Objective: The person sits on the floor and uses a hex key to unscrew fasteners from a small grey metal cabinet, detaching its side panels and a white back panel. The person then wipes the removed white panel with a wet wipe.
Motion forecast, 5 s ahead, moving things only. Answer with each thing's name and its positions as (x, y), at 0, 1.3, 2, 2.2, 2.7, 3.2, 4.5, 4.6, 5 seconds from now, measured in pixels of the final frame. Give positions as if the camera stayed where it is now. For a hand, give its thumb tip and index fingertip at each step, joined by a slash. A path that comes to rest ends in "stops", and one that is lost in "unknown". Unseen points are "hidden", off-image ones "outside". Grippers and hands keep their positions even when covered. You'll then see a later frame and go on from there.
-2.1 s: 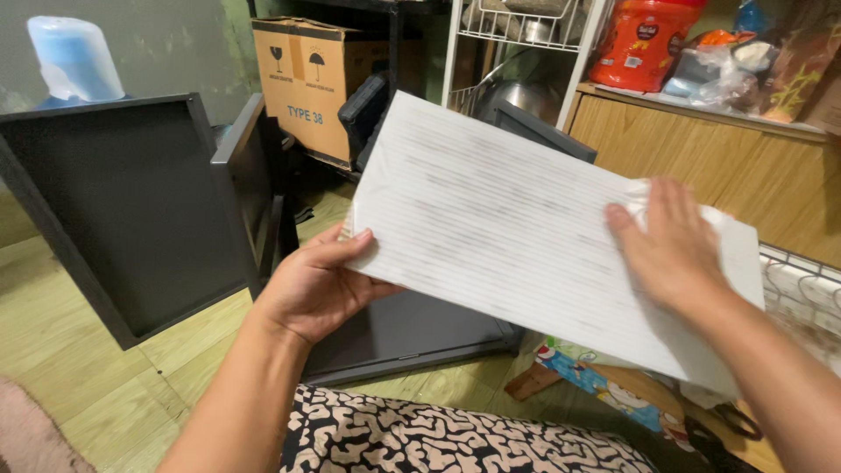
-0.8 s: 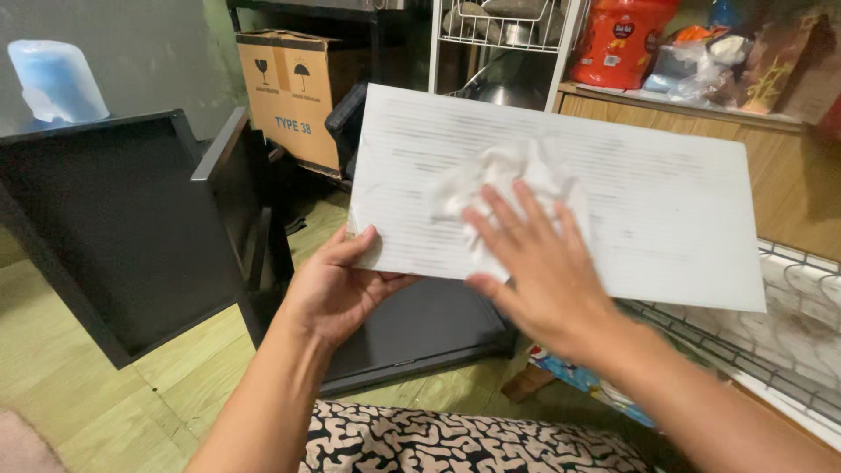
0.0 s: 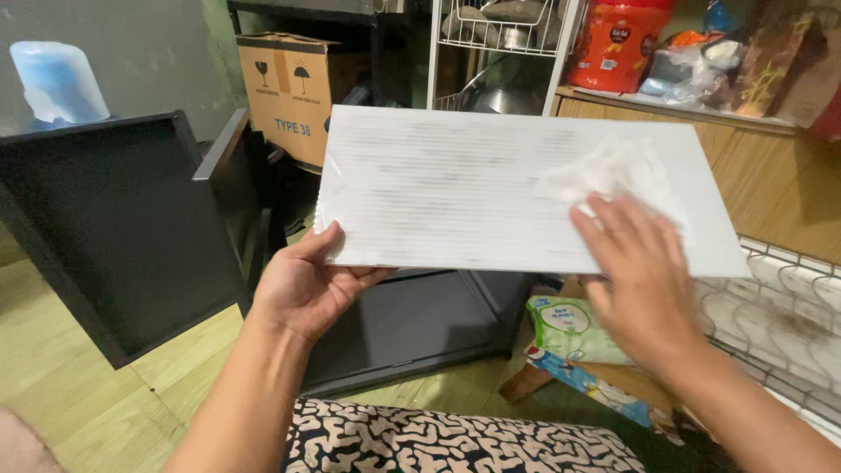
white ribbed panel: (520, 192) (421, 193) (464, 216) (478, 218) (403, 201) (471, 234) (504, 290) (505, 291) (516, 295)
white wet wipe: (615, 184) (610, 162) (517, 187) (492, 177) (522, 252) (465, 276) (576, 117) (538, 177) (545, 135)
left hand: (329, 218)/(363, 210) (348, 193)/(373, 179) (366, 193)/(408, 186) (386, 196)/(424, 187) (332, 191)/(373, 183) (384, 207)/(425, 220) (442, 268)/(456, 228) (445, 266)/(459, 229) (450, 273)/(468, 241)
right hand: (587, 277)/(572, 209) (621, 163)/(610, 122) (472, 268)/(466, 186) (431, 268)/(450, 174) (484, 341)/(484, 246) (404, 403)/(398, 292) (523, 196)/(553, 122) (479, 255)/(495, 169) (493, 199)/(499, 119)

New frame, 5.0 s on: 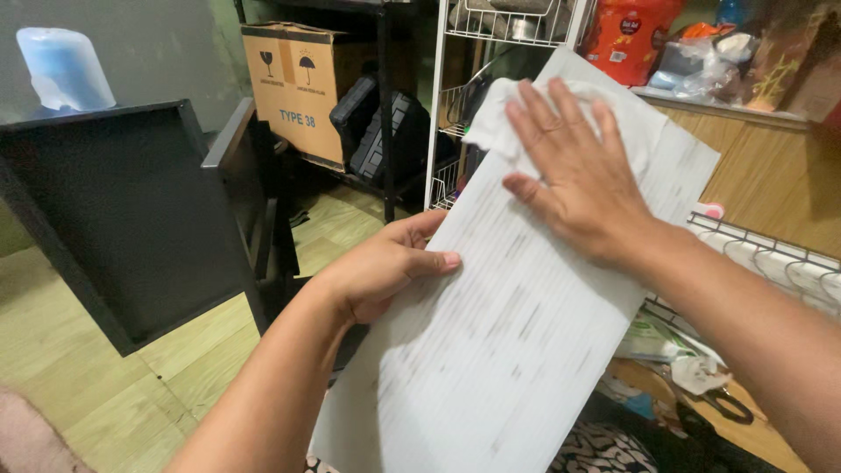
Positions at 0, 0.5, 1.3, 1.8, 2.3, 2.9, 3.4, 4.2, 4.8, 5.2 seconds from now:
white ribbed panel: (526, 282) (522, 298) (529, 299) (548, 300) (536, 266) (434, 167) (445, 139) (468, 134) (482, 143) (629, 147)
white wet wipe: (559, 121) (644, 155) (664, 188) (720, 187) (674, 192) (570, 262) (604, 288) (695, 226) (677, 188) (838, 250)
left hand: (460, 260)/(478, 229) (473, 263)/(490, 236) (475, 273)/(493, 248) (480, 272)/(497, 251) (463, 240)/(475, 218) (360, 153)/(370, 136) (404, 143)/(389, 126) (468, 172)/(466, 175) (485, 174)/(490, 183) (555, 199)/(559, 210)
right hand: (506, 184)/(511, 104) (555, 211)/(596, 150) (709, 195)/(703, 182) (726, 186)/(713, 178) (685, 168)/(661, 164) (566, 264)/(542, 268) (639, 257)/(599, 254) (711, 242)/(654, 229) (661, 207)/(643, 200) (815, 264)/(791, 260)

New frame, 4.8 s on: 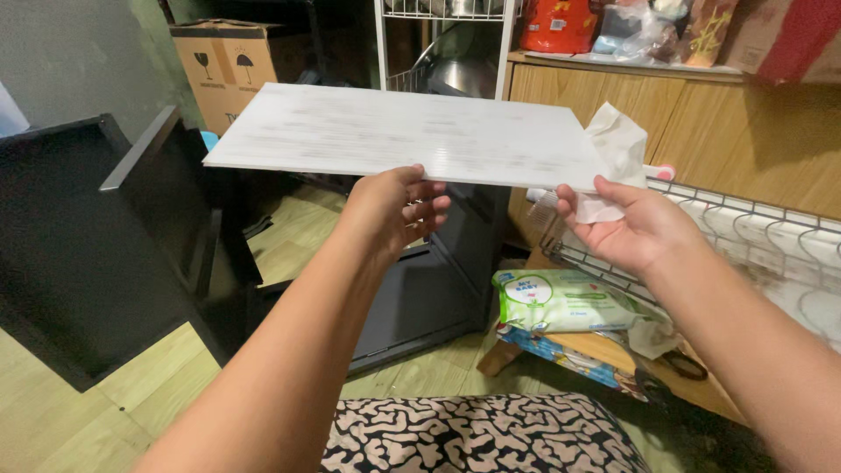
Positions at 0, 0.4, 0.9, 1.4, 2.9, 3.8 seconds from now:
white ribbed panel: (414, 134) (569, 121) (697, 227) (705, 217) (684, 250) (684, 250)
white wet wipe: (614, 158) (773, 202) outside outside (688, 249) (525, 288)
left hand: (418, 166)/(427, 175) (493, 183)/(499, 193) (569, 258)/(575, 265) (575, 288)/(580, 295) (577, 245)/(602, 287) (519, 252)/(531, 254)
right hand: (600, 179)/(585, 173) (753, 218)/(733, 216) outside/(834, 303) outside (738, 233)/(707, 240) (660, 396)/(664, 347)

